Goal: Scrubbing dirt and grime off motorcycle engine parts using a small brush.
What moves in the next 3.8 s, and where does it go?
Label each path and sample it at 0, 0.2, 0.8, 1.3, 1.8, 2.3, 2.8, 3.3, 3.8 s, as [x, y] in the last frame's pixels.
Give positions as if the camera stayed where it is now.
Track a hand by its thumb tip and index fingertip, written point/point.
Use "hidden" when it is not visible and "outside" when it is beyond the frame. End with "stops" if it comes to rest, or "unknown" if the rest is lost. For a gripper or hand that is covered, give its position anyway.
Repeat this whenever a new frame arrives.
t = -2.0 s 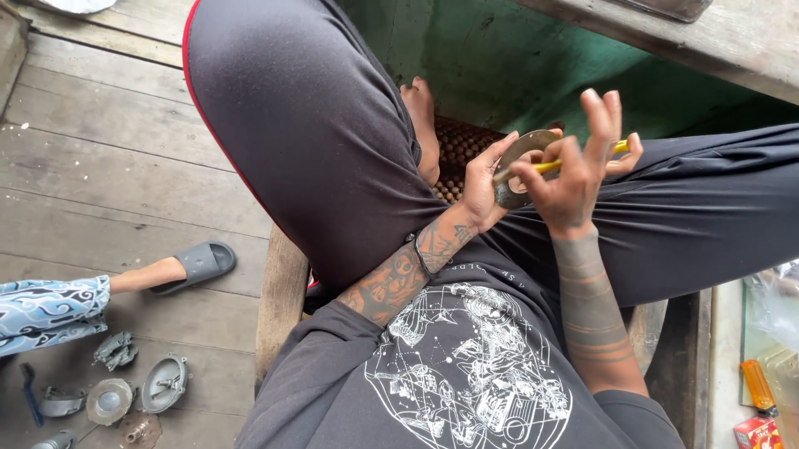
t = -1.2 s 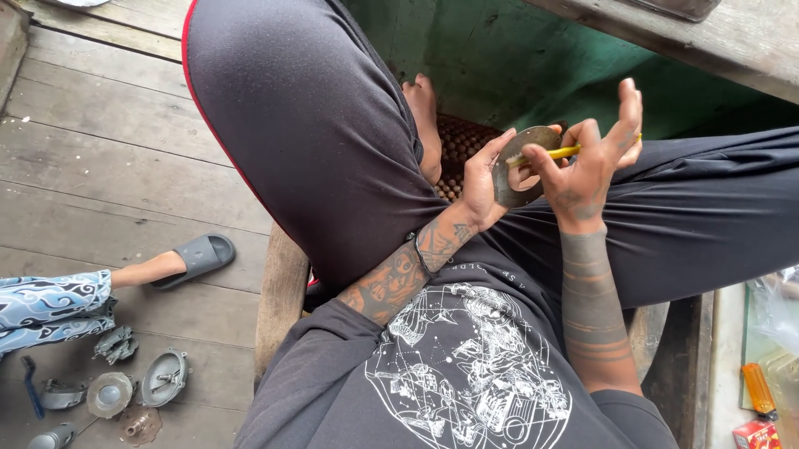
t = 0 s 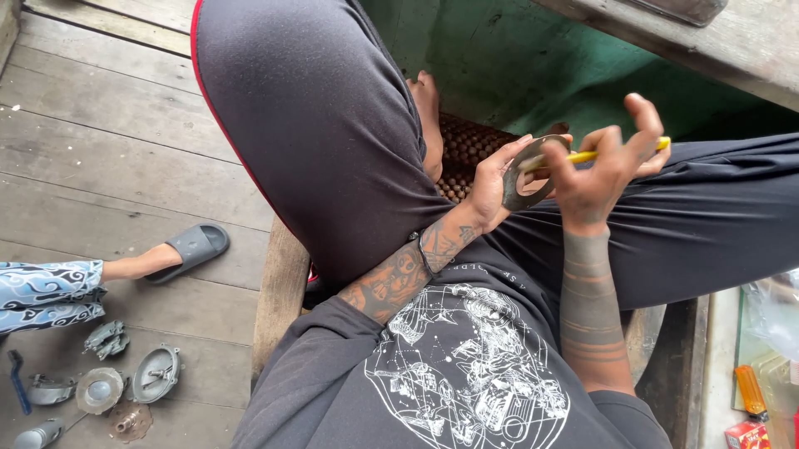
flat metal ring: [534, 172] [533, 171] [532, 172] [533, 170] [526, 172] [530, 171] [525, 169] [526, 168] [518, 164]
yellow toothbrush: [592, 155] [582, 157] [577, 160] [577, 154] [581, 149] [591, 140] [589, 147] [562, 148] [561, 132]
left hand: [527, 136]/[568, 139] [524, 135]/[560, 139] [524, 138]/[562, 141] [522, 135]/[545, 145] [521, 136]/[555, 136] [521, 135]/[551, 145] [520, 128]/[543, 141] [519, 123]/[541, 138] [499, 128]/[530, 130]
right hand: [552, 137]/[581, 158] [535, 151]/[569, 158] [532, 146]/[562, 158] [533, 148]/[558, 156] [541, 131]/[565, 150] [561, 118]/[582, 146] [547, 123]/[576, 152] [521, 133]/[550, 150] [514, 127]/[549, 136]

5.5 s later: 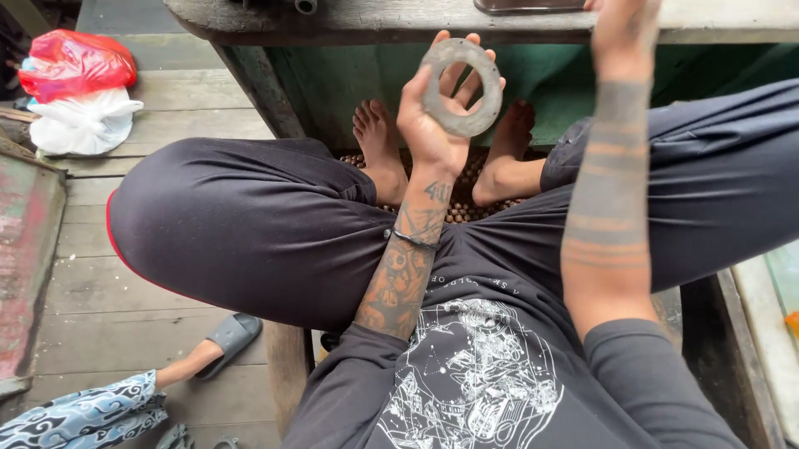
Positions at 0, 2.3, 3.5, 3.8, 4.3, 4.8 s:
flat metal ring: [461, 87] [465, 2] [471, 17] stops
yellow toothbrush: hidden hidden [511, 204] [508, 211] [540, 189] [531, 198]
brown metal engine cover: [531, 5] hidden [471, 205] [470, 204] [476, 207] [477, 208]
left hand: [420, 70]/[446, 35] [515, 17]/outside [440, 172]/[491, 172] [443, 175]/[493, 171] stops

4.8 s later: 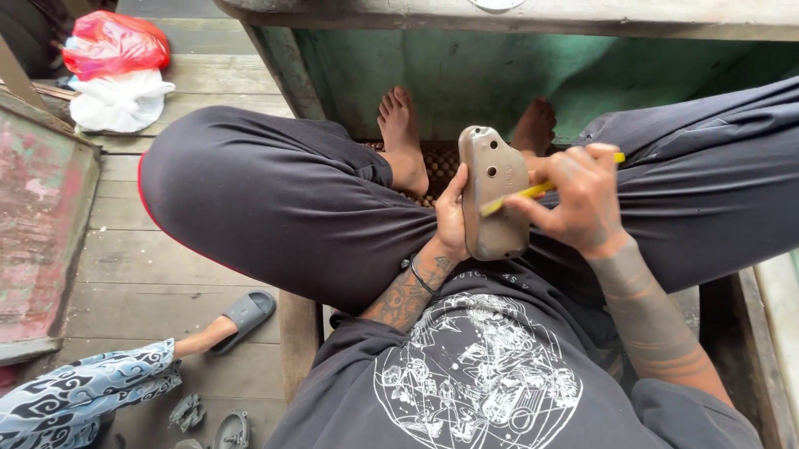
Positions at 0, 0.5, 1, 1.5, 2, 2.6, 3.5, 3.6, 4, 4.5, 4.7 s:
right hand: [502, 203]/[540, 185] [502, 201]/[537, 183] [498, 202]/[534, 186] [501, 194]/[537, 183] [503, 187]/[537, 179] [510, 186]/[544, 179] [501, 192]/[539, 182] [499, 200]/[532, 187] [506, 187]/[542, 179] [503, 194]/[535, 184] [498, 196]/[533, 184]

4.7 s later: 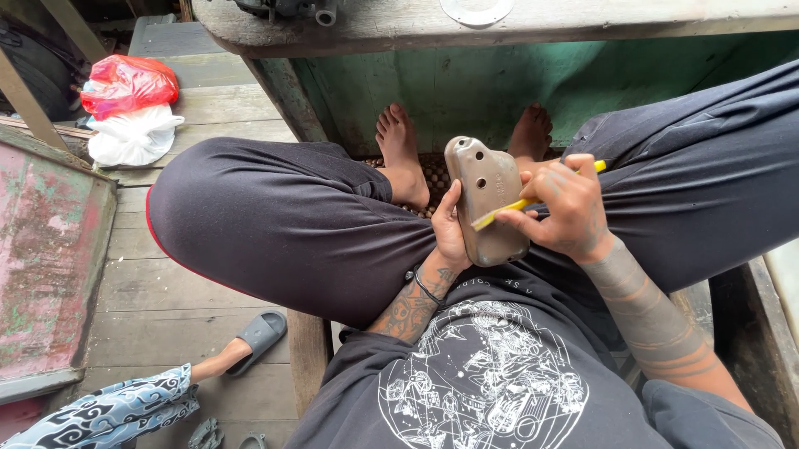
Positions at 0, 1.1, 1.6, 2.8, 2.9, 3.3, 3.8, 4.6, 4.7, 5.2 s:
yellow toothbrush: [537, 198] [540, 197] [545, 191] [535, 203] [534, 201] [536, 196] [541, 195] [551, 185] [575, 164] [562, 188]
right hand: [494, 207]/[528, 193] [498, 208]/[529, 194] [501, 204]/[535, 194] [493, 218]/[525, 204] [494, 217]/[524, 202] [497, 212]/[524, 196] [507, 206]/[528, 193] [510, 201]/[540, 186] [525, 182]/[556, 172] [518, 206]/[550, 194]

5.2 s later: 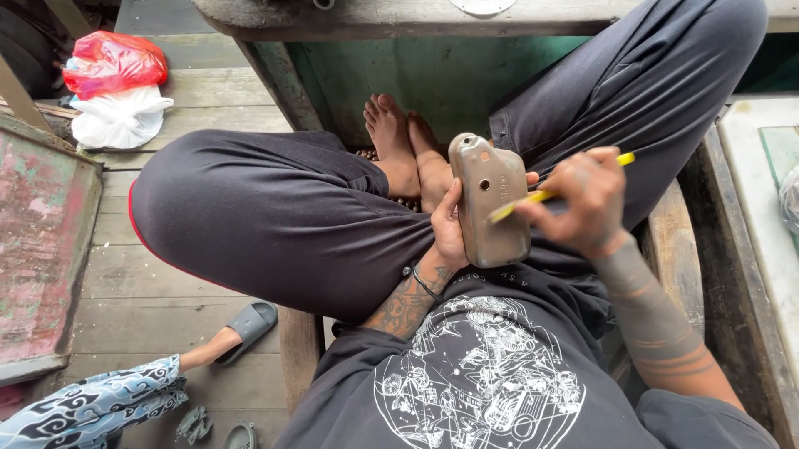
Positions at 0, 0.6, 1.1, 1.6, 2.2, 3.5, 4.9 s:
yellow toothbrush: [559, 188] [551, 193] [540, 181] [515, 217] [525, 198] [545, 159] [529, 195]
brown metal engine cover: [491, 200] [493, 197] [460, 207] [476, 203] [469, 220] [493, 166] [494, 190]
left hand: [459, 174]/[511, 164] [464, 178]/[517, 168] [432, 178]/[482, 169] [439, 186]/[475, 178] [446, 190]/[490, 189] [458, 138]/[519, 133] [460, 175]/[499, 170]
right hand: [514, 205]/[546, 194] [510, 208]/[541, 197] [495, 206]/[523, 190] [477, 235]/[505, 216] [482, 221]/[510, 205] [498, 176]/[531, 164] [488, 214]/[529, 198]

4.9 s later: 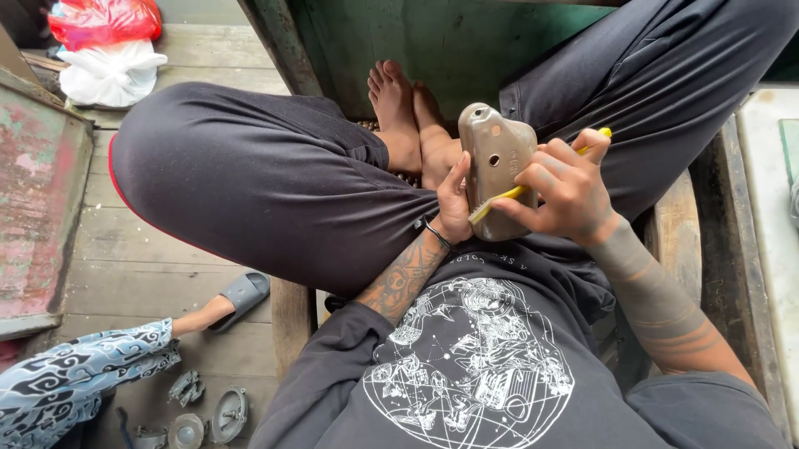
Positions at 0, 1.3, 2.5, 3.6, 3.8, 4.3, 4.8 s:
yellow toothbrush: [537, 180] [550, 169] [551, 171] [588, 153] [555, 172] [573, 158] [590, 148]
left hand: [466, 154]/[507, 151] [469, 154]/[517, 151] [470, 152]/[524, 147] [467, 158]/[527, 155] [466, 156]/[515, 152] [467, 158]/[520, 153] [455, 148]/[525, 136]
right hand: [493, 197]/[537, 182] [503, 185]/[536, 173] [504, 181]/[538, 171] [530, 164]/[574, 166] [502, 188]/[545, 181] [516, 177]/[559, 169] [528, 161]/[572, 161]

